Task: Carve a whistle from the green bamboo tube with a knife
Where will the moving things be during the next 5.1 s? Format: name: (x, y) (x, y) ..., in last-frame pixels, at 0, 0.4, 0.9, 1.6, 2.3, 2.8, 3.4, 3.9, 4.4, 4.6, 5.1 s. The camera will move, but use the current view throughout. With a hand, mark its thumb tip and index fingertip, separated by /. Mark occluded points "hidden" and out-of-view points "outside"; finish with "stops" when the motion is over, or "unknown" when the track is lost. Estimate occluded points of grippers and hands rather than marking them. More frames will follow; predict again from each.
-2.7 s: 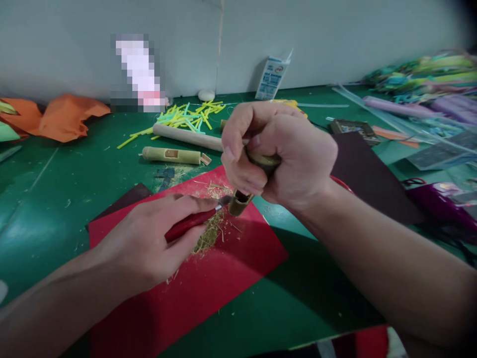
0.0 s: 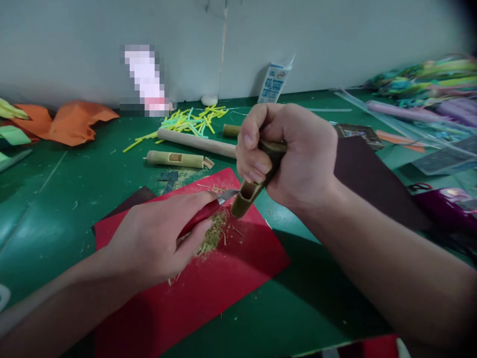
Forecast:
green bamboo tube: (254, 185) (256, 185) (247, 190) (244, 197) (238, 212) (252, 194) (253, 193) (250, 191) (244, 207) (239, 196) (211, 160)
red-handled carving knife: (201, 217) (204, 213) (205, 219) (205, 220) (204, 220) (212, 232) (219, 237) (222, 232) (217, 225) (192, 212) (125, 157)
left hand: (205, 221)/(218, 199) (209, 220)/(224, 195) (208, 221)/(225, 191) (208, 223)/(224, 193) (207, 220)/(222, 192) (215, 237)/(236, 208) (219, 239)/(241, 208) (218, 238)/(239, 205) (216, 232)/(235, 196) (214, 222)/(208, 188) (160, 163)/(151, 155)
right hand: (253, 123)/(267, 138) (255, 121)/(275, 127) (266, 129)/(276, 122) (261, 138)/(269, 129) (250, 150)/(255, 141) (253, 119)/(268, 123) (247, 131)/(262, 128) (257, 125)/(267, 120) (251, 138)/(257, 128) (266, 127)/(278, 121) (262, 119)/(257, 115)

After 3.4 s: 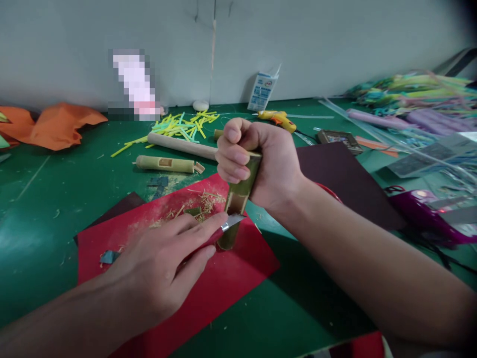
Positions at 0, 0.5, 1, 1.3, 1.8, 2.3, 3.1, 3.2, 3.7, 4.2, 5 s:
green bamboo tube: (238, 199) (238, 197) (232, 212) (227, 202) (199, 166) (194, 213) (231, 175) (232, 175) (233, 174) (235, 183) (225, 189)
red-handled carving knife: (206, 244) (209, 238) (204, 232) (180, 218) (109, 164) (115, 165) (168, 207) (174, 204) (181, 186) (181, 189) (181, 209)
left hand: (207, 245)/(229, 214) (206, 244)/(226, 211) (204, 238)/(222, 202) (201, 228)/(197, 194) (146, 170)/(137, 161) (151, 168)/(145, 150) (173, 212)/(178, 195) (178, 208)/(187, 194) (183, 201)/(203, 191) (190, 208)/(208, 199) (192, 206)/(203, 202)
right hand: (233, 138)/(245, 137) (244, 132)/(251, 128) (238, 145)/(243, 135) (252, 134)/(262, 129) (248, 127)/(242, 123) (160, 190)/(162, 181) (216, 118)/(218, 134) (215, 119)/(219, 133) (227, 109)/(227, 144) (221, 125)/(223, 139) (212, 136)/(210, 148)

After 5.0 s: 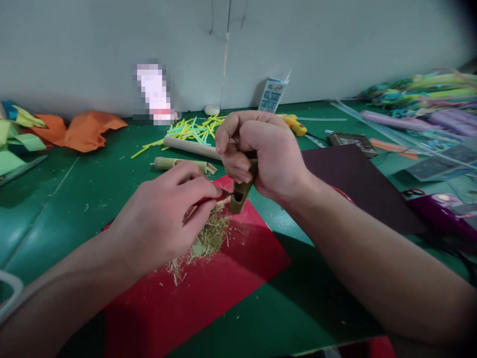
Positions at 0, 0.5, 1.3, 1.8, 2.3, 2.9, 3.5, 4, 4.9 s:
red-handled carving knife: (200, 204) (193, 186) (189, 177) (201, 194) (183, 180) (175, 167) (189, 187) (197, 182) (195, 195)
left hand: (210, 201)/(220, 199) (204, 189)/(210, 180) (196, 175)/(189, 158) (208, 199)/(213, 187) (191, 181)/(192, 162) (190, 165)/(187, 158) (206, 199)/(208, 176) (214, 190)/(210, 173) (211, 201)/(209, 181)
right hand: (231, 139)/(231, 149) (231, 142)/(234, 156) (232, 144)/(236, 160) (231, 141)/(235, 161) (237, 146)/(239, 159) (239, 143)/(240, 152) stops

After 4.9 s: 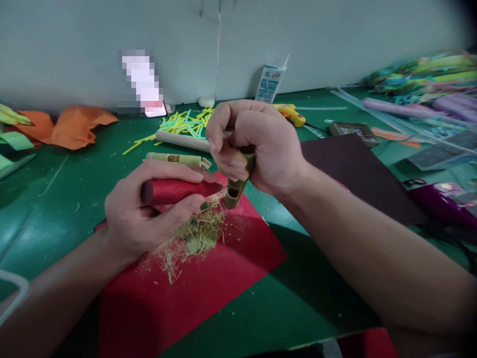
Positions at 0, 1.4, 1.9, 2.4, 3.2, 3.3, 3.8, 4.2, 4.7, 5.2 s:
red-handled carving knife: (181, 192) (207, 264) (219, 216) (187, 239) (185, 215) (184, 211) (203, 223) (186, 205) (186, 208) (177, 198)
left hand: (200, 198)/(196, 176) (225, 253)/(237, 245) (226, 253)/(241, 238) (222, 231)/(224, 217) (218, 199)/(222, 199) (216, 194)/(219, 196) (228, 216)/(239, 212) (219, 205)/(225, 200) (220, 195)/(219, 199) (192, 177)/(201, 185)
right hand: (221, 131)/(227, 146) (223, 123)/(226, 145) (222, 124)/(228, 142) (225, 115)/(234, 141) (227, 113)/(229, 136) (228, 114)/(229, 133) (224, 124)/(226, 135) (221, 117)/(224, 141) (223, 119)/(224, 140) (222, 117)/(225, 136)

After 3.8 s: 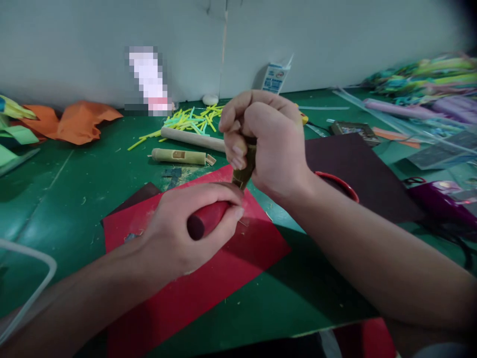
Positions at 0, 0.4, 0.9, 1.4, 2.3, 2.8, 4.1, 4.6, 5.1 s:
red-handled carving knife: (212, 214) (196, 196) (196, 199) (189, 188) (199, 204) (189, 196) (192, 206) (202, 223) (198, 196)
left hand: (236, 207)/(247, 204) (228, 197)/(234, 191) (229, 187)/(227, 191) (203, 169)/(212, 177) (230, 198)/(233, 201) (219, 186)/(224, 190) (218, 210)/(231, 204) (223, 216)/(241, 211) (224, 198)/(235, 192)

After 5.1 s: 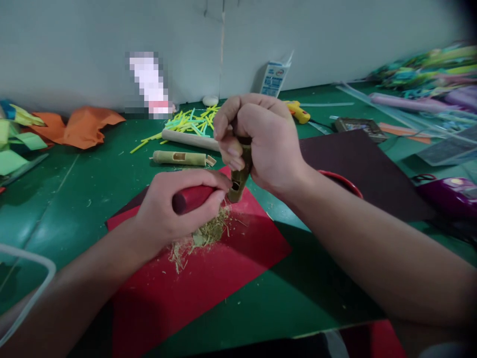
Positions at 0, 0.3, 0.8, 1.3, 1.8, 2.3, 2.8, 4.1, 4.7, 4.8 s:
red-handled carving knife: (198, 197) (192, 174) (183, 173) (188, 193) (198, 182) (189, 183) (199, 174) (203, 184) (203, 221) (196, 214)
left hand: (223, 199)/(234, 193) (222, 169)/(225, 171) (216, 168)/(214, 176) (222, 193)/(230, 186) (228, 182)/(226, 179) (225, 181)/(223, 178) (235, 176)/(230, 174) (223, 195)/(221, 175) (209, 218)/(241, 219) (208, 215)/(240, 212)
right hand: (229, 117)/(239, 135) (225, 118)/(233, 137) (227, 121)/(228, 138) (226, 118)/(229, 138) (228, 122)/(232, 137) (228, 120)/(232, 137) (225, 119)/(229, 136) (231, 120)/(232, 135) stops

